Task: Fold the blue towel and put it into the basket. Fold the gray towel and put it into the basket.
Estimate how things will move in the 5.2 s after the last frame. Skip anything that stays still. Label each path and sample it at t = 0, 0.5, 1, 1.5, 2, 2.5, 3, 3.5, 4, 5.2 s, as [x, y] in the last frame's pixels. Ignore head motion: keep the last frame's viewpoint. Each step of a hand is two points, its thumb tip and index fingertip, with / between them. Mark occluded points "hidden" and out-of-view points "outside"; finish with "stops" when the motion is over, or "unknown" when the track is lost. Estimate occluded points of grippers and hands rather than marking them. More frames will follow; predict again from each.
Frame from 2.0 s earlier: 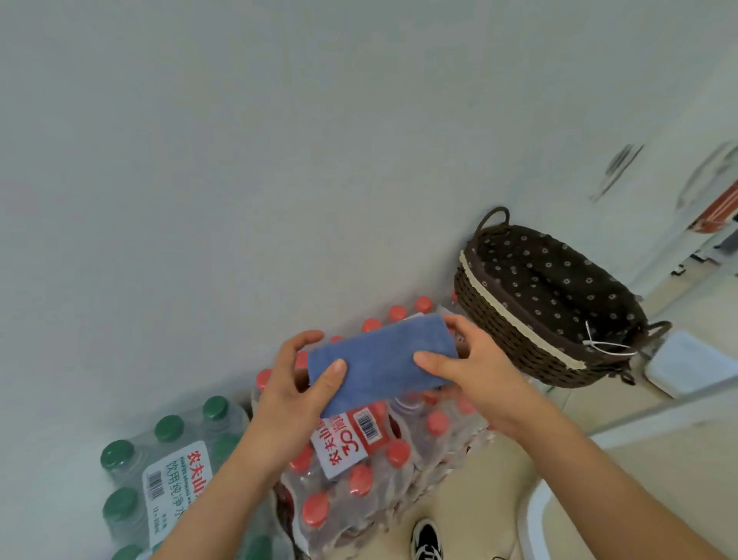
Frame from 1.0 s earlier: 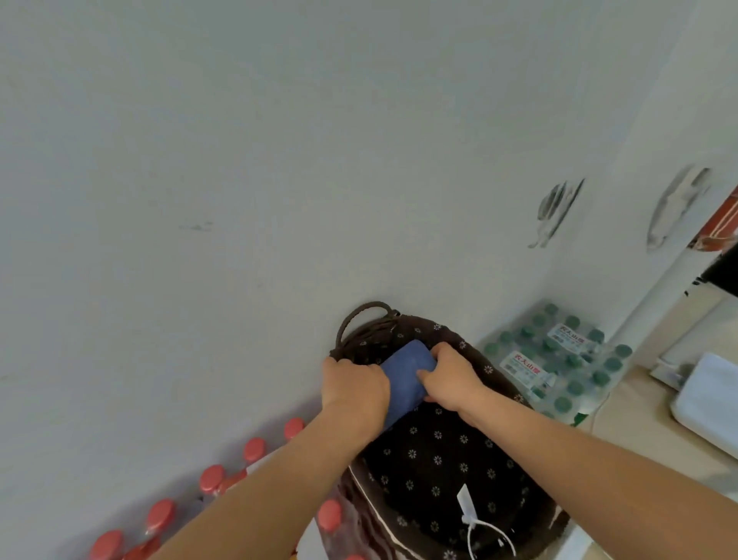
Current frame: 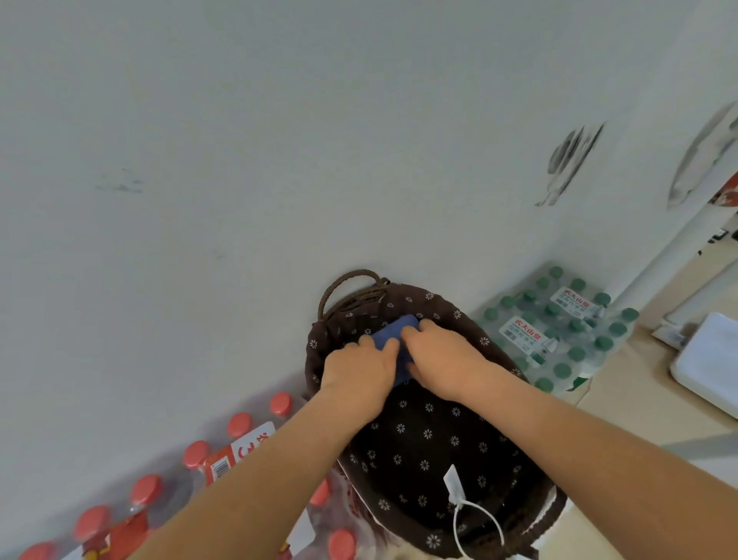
left hand: [373, 382]/[385, 343] [353, 356]/[370, 346] outside outside unknown
right hand: [408, 360]/[410, 344] [405, 346]/[395, 336] outside outside unknown

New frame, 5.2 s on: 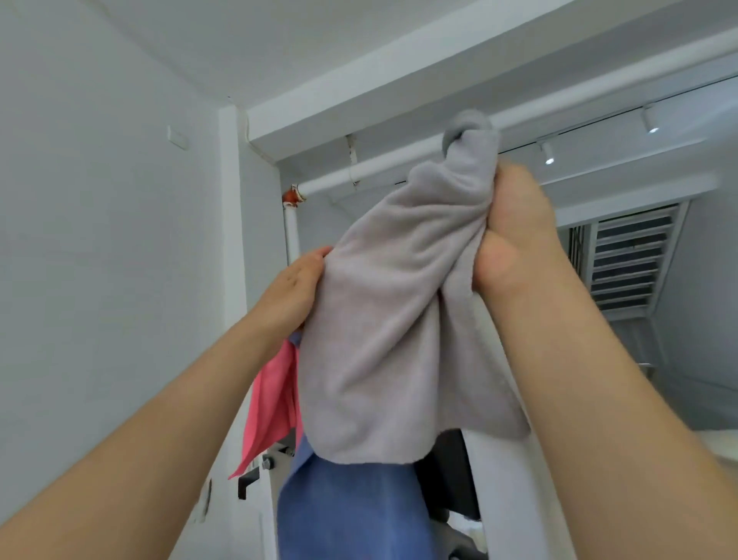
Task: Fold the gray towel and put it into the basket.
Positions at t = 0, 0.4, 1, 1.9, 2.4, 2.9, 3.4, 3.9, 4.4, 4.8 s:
gray towel: [398, 318] [372, 481] outside outside outside outside outside outside outside outside
left hand: [318, 256]/[343, 253] [349, 241]/[354, 263] outside outside outside outside outside outside outside outside

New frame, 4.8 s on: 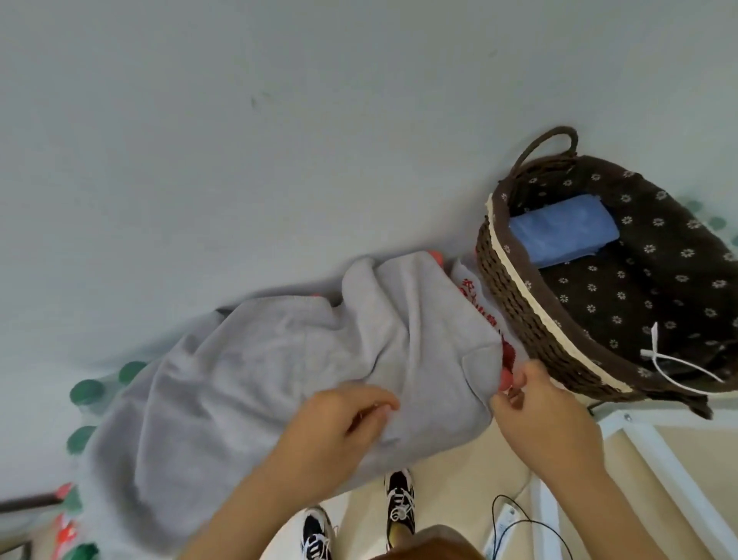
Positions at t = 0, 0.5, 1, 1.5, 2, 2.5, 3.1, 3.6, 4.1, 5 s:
gray towel: [300, 393] [336, 393] [244, 460] [177, 480] [188, 452] [270, 412] [270, 408] [337, 402] [357, 396] [230, 436]
left hand: [380, 406]/[394, 404] [136, 420]/[128, 418] [40, 531]/[56, 478] outside outside [131, 457]/[146, 415] [382, 291]/[397, 277] [407, 281]/[423, 273] [434, 274]/[433, 264] [221, 278]/[218, 270]
right hand: [495, 388]/[517, 391] [309, 383]/[309, 363] [140, 422]/[137, 442] [24, 403]/[16, 394] [63, 451]/[60, 413] [286, 364]/[295, 324] [466, 384]/[475, 345] [474, 396]/[494, 388] [535, 395]/[530, 398] [255, 527]/[257, 506]

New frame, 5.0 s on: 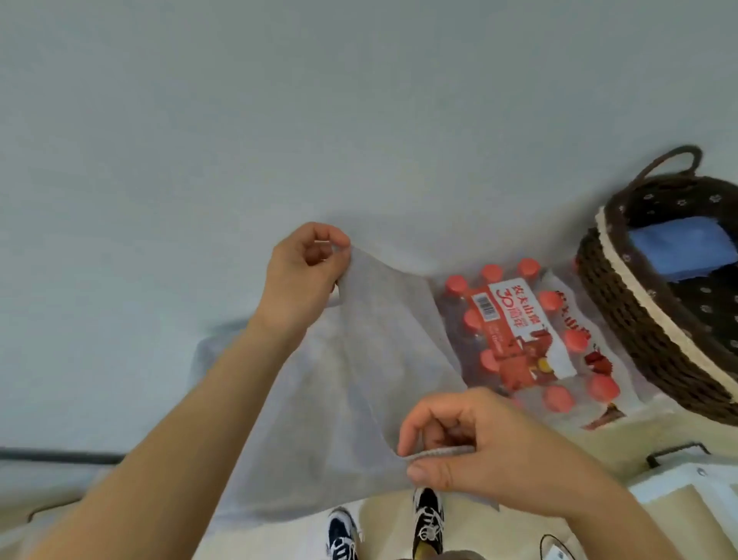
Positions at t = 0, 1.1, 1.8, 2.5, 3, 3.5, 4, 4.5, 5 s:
gray towel: [346, 398] [261, 432] [230, 434] [216, 434] [178, 431] [193, 337] [164, 366] [324, 368] [539, 231]
left hand: [338, 258]/[341, 248] [160, 350]/[154, 359] [142, 368]/[142, 358] [85, 363]/[78, 359] outside outside outside [156, 302]/[155, 302] [409, 366]/[478, 379]
right hand: [393, 471]/[393, 453] [170, 399]/[162, 383] [153, 347]/[140, 350] [170, 385]/[184, 374] [313, 332]/[280, 306] [375, 260]/[400, 261] [339, 268]/[388, 240] [529, 246]/[528, 262] [657, 1]/outside

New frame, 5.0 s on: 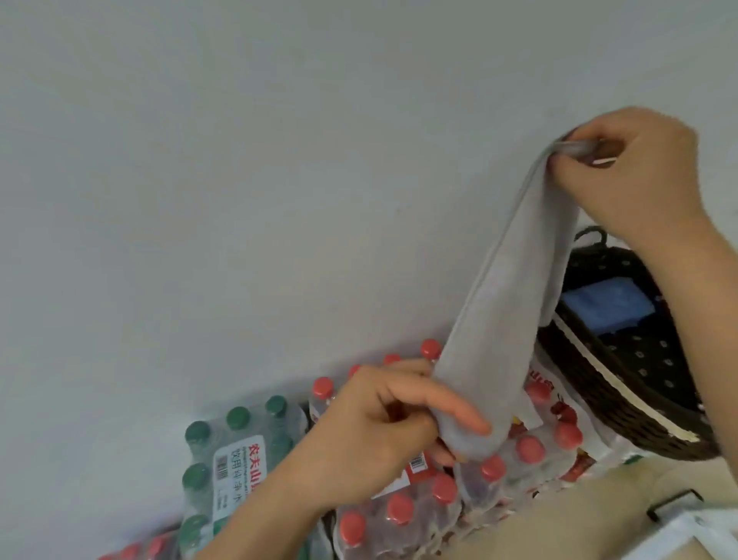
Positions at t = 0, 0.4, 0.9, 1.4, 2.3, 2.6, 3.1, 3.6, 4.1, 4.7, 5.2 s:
gray towel: [507, 306] [380, 455] [314, 495] [334, 490] [333, 504] [338, 516] [331, 552] [326, 522] [329, 505] [327, 500] [338, 506]
left hand: [419, 419]/[473, 423] outside/[337, 544] outside outside outside outside outside [214, 508]/[224, 513] [218, 481]/[224, 499] [221, 478]/[215, 475] [229, 485]/[227, 473]
right hand: [561, 158]/[557, 150] [289, 372]/[281, 375] [464, 497]/[472, 497] [458, 513]/[456, 495] outside/[482, 528] outside [464, 516]/[463, 518] [412, 411]/[414, 420] [401, 399]/[405, 395] [399, 392]/[405, 384] [410, 404]/[400, 384]

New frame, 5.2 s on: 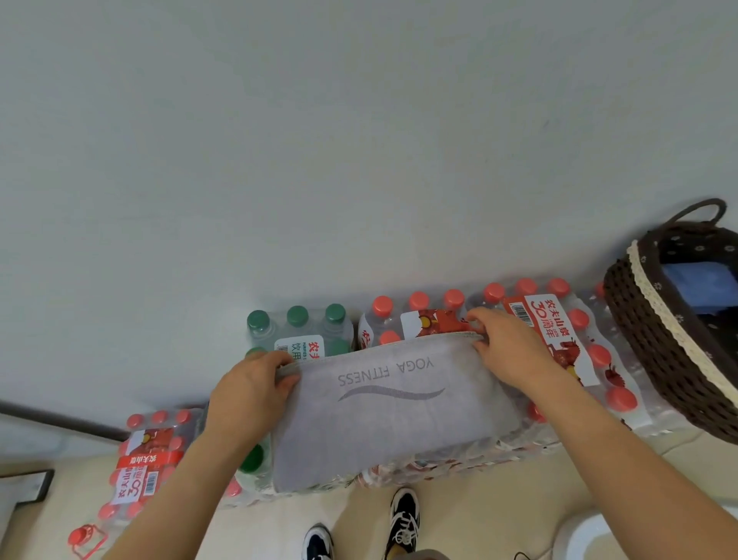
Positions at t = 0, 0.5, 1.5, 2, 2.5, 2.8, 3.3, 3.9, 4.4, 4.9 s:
gray towel: [390, 410] [392, 419] [411, 362] [422, 361] [362, 372] [299, 380] [266, 376] [290, 373] [296, 424] [306, 417]
left hand: [293, 368]/[289, 358] [286, 406]/[291, 393] [310, 393]/[320, 377] [337, 373]/[339, 334] [271, 381]/[286, 352] [200, 382]/[217, 345] [205, 369]/[208, 305] [260, 349]/[268, 310] [269, 390]/[249, 410] [273, 365]/[258, 377]
right hand: [473, 338]/[465, 318] [477, 349]/[478, 346] [486, 364]/[483, 333] [402, 360]/[414, 317] [350, 375]/[365, 328] [285, 389]/[305, 340] [237, 405]/[242, 344] [314, 354]/[307, 339] [304, 372]/[307, 373] [308, 355]/[323, 351]

